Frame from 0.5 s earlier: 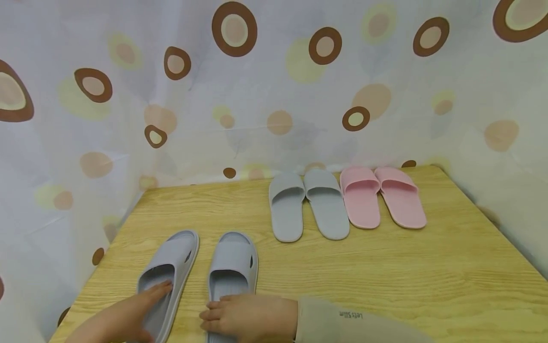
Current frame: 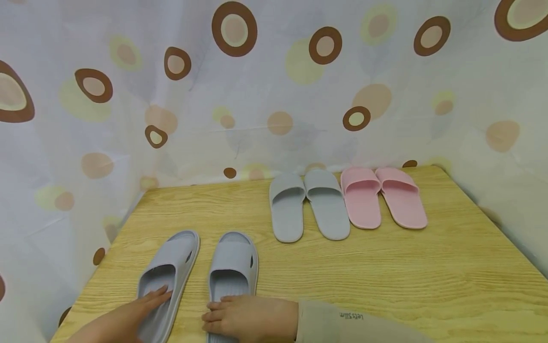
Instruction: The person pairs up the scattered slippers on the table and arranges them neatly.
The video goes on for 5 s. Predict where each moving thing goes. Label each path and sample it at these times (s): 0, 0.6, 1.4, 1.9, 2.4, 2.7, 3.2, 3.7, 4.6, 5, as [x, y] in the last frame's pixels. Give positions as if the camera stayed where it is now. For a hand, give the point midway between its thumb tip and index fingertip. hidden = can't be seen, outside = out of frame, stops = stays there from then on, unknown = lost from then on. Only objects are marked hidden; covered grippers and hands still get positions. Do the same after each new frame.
lavender-gray slipper: [170, 281] [176, 277] [190, 268] [195, 263] [200, 256] [203, 251] [206, 244] [210, 237] [215, 221] [216, 216]
lavender-gray slipper: [234, 283] [238, 274] [245, 258] [249, 249] [249, 248] [250, 242] [251, 234] [251, 227] [251, 216] [251, 212]
left hand: [177, 313] [183, 310] [196, 297] [204, 289] [210, 280] [212, 275] [217, 265] [222, 256] [230, 236] [233, 230]
right hand: [223, 332] [231, 323] [240, 297] [244, 285] [246, 283] [248, 277] [250, 267] [251, 256] [252, 244] [252, 239]

